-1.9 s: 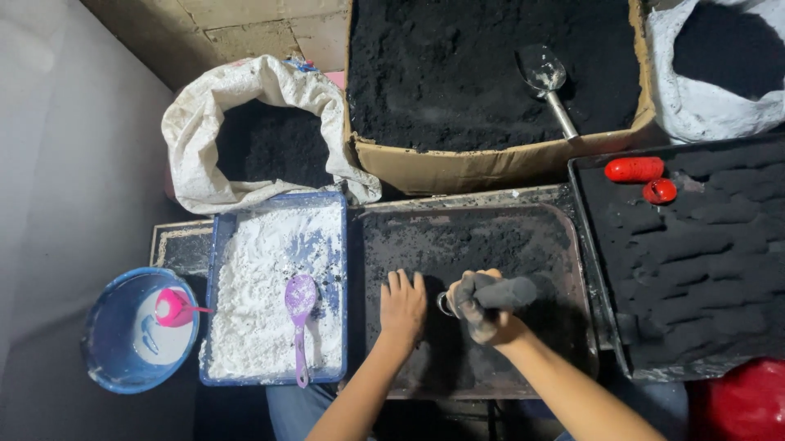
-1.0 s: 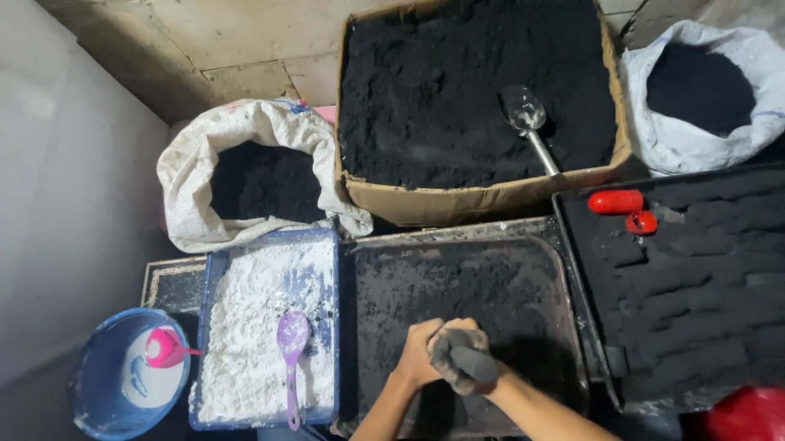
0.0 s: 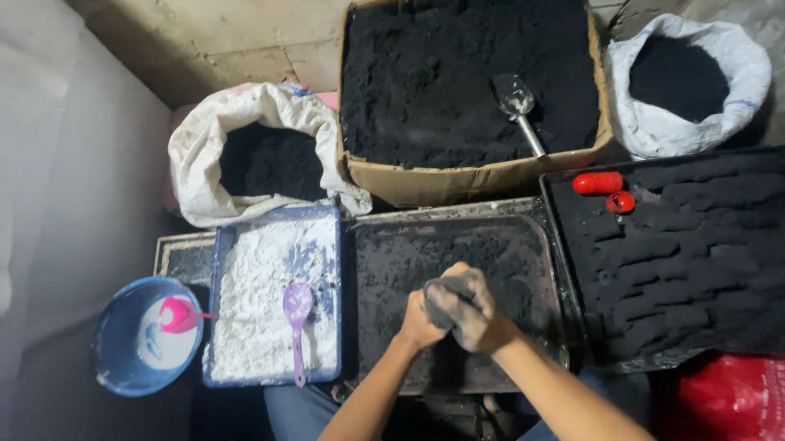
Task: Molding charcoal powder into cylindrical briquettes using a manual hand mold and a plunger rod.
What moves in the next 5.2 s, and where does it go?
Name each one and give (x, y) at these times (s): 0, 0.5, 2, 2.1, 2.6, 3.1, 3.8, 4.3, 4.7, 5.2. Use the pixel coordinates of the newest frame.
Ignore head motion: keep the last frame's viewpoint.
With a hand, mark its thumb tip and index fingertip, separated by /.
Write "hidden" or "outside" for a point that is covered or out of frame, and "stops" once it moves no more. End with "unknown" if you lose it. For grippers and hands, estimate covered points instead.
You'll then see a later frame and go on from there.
dark plunger rod: (449, 298) (457, 302) (478, 349) (476, 346) (463, 321) (456, 304) (452, 304) (454, 286) (466, 294) (457, 286)
metal tube mold: hidden hidden (431, 315) (428, 313) (430, 310) hidden hidden (427, 298) stops
left hand: (439, 304)/(434, 305) (454, 301)/(449, 293) (436, 311)/(434, 310) (438, 310)/(437, 304) (442, 308)/(437, 305) (454, 287)/(465, 282) (438, 297)/(439, 285) (440, 310)/(436, 290) (443, 304)/(438, 295) (449, 305)/(438, 305)
right hand: (430, 281)/(452, 324) (433, 290)/(456, 329) (468, 345)/(494, 377) (463, 334)/(475, 373) (443, 304)/(457, 341) (428, 301)/(448, 321) (403, 300)/(431, 319) (426, 278)/(446, 310) (441, 282)/(467, 315) (430, 273)/(459, 300)

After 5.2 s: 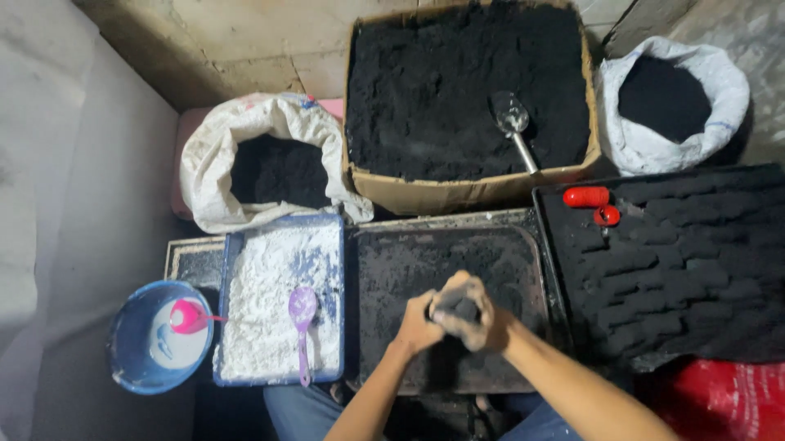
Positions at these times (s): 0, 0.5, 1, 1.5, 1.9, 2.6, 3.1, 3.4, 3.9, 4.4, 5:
dark plunger rod: (457, 307) (454, 320) (435, 326) (470, 312) (450, 307) (445, 322) (448, 317) (455, 327) (444, 323) (464, 308) (461, 310)
left hand: (447, 315)/(437, 314) (440, 301)/(432, 320) (446, 307)/(435, 308) (448, 303)/(433, 308) (454, 315)/(439, 291) (445, 307)/(433, 319) (443, 307)/(432, 295) (441, 300)/(432, 308) (448, 311)/(440, 317) (450, 294)/(436, 312) (454, 313)/(437, 285)
right hand: (434, 296)/(459, 319) (423, 317)/(451, 335) (407, 326)/(427, 349) (461, 314)/(466, 298) (421, 323)/(436, 336) (419, 312)/(438, 335) (421, 313)/(449, 333) (443, 331)/(451, 354) (422, 334)/(414, 316) (432, 308)/(452, 323) (450, 304)/(457, 315)

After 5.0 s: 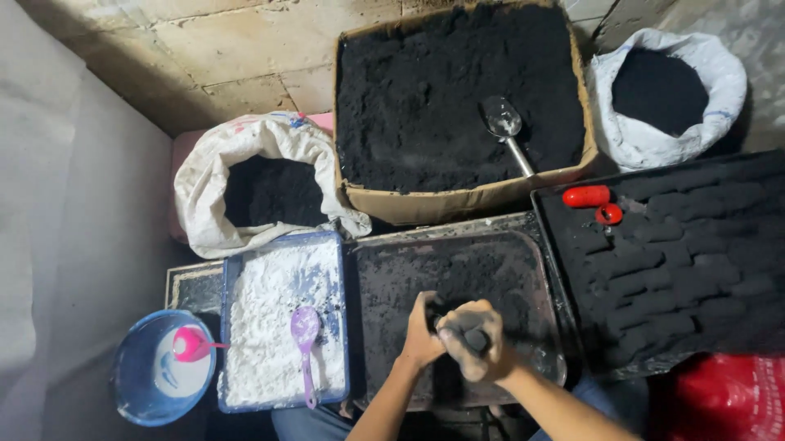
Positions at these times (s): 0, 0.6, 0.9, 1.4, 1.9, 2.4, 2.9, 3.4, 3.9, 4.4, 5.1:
dark plunger rod: (462, 332) (470, 349) (454, 327) (442, 327) (446, 332) (450, 334) (471, 320) (462, 337) (463, 341) (461, 328) (481, 345)
left hand: (458, 328)/(440, 299) (453, 322)/(438, 326) (453, 331)/(449, 309) (463, 313)/(452, 328) (451, 315)/(443, 331) (452, 321)/(445, 315) (453, 329)/(437, 301) (451, 325)/(442, 323) (451, 314)/(443, 329) (446, 308)/(438, 325) (450, 320)/(439, 324)
right hand: (450, 326)/(458, 337) (449, 358)/(458, 368) (421, 323)/(441, 339) (414, 335)/(434, 345) (417, 347)/(437, 357) (418, 330)/(450, 351) (447, 310)/(476, 343) (445, 346)/(442, 325) (443, 351)/(447, 337) (434, 324)/(459, 344) (481, 337)/(472, 346)

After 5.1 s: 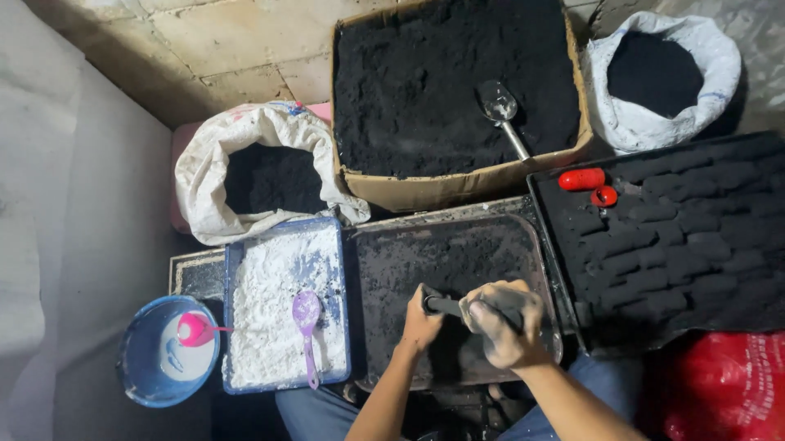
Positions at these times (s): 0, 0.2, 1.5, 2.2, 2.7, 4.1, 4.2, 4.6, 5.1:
dark plunger rod: (475, 312) (462, 305) (443, 294) (442, 312) (457, 318) (450, 304) (453, 306) (453, 309) (452, 296)
right hand: (475, 304)/(466, 314) (448, 309)/(452, 305) (416, 288)/(445, 308) (423, 317)/(444, 328) (450, 332)/(453, 318) (433, 303)/(438, 300) (440, 310)/(438, 291) (437, 301)/(452, 319) (441, 298)/(439, 279)

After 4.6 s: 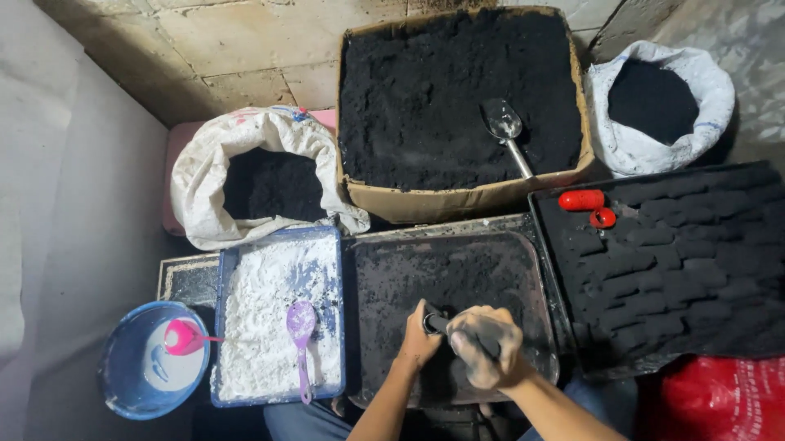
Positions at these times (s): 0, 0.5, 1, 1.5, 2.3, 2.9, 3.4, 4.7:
dark plunger rod: (466, 336) (469, 321) (461, 325) (475, 342) (496, 385) (492, 395) (489, 395) (472, 386)
left hand: (445, 324)/(437, 322) (451, 320)/(437, 320) (449, 318)/(433, 322) (452, 324)/(437, 318) (439, 318)/(410, 337) (448, 313)/(438, 308) (447, 316)/(440, 311) (450, 331)/(433, 324)
right hand: (450, 327)/(464, 345) (456, 325)/(459, 307) (449, 338)/(453, 327) (449, 333)/(469, 356) (524, 421)/(519, 416) (510, 425)/(510, 426) (507, 426)/(504, 410) (484, 413)/(487, 420)

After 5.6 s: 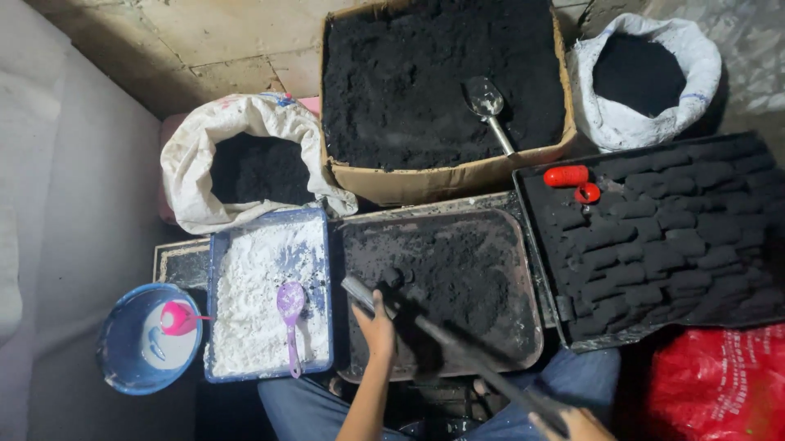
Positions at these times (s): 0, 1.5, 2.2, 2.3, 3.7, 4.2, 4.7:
dark plunger rod: (481, 370) (423, 228) (434, 225) stops
metal tube mold: (365, 296) (406, 318) (410, 313) (410, 313) (363, 267) (360, 274) (360, 274)
cylindrical charcoal briquette: (392, 278) (392, 278) (404, 275) (404, 276) (475, 290) (500, 284) (556, 301)
left hand: (374, 291)/(351, 300) (400, 321)/(394, 299) (406, 291)/(398, 266) (407, 292)/(400, 267) (366, 286)/(356, 261) (394, 314)/(378, 294) (398, 320)/(383, 297)
right hand: (529, 417)/(536, 397) (458, 234)/(458, 223) (425, 281)/(421, 269) (429, 284)/(424, 271) (473, 291)/(481, 283) (506, 274)/(492, 274) (531, 309)/(536, 294)

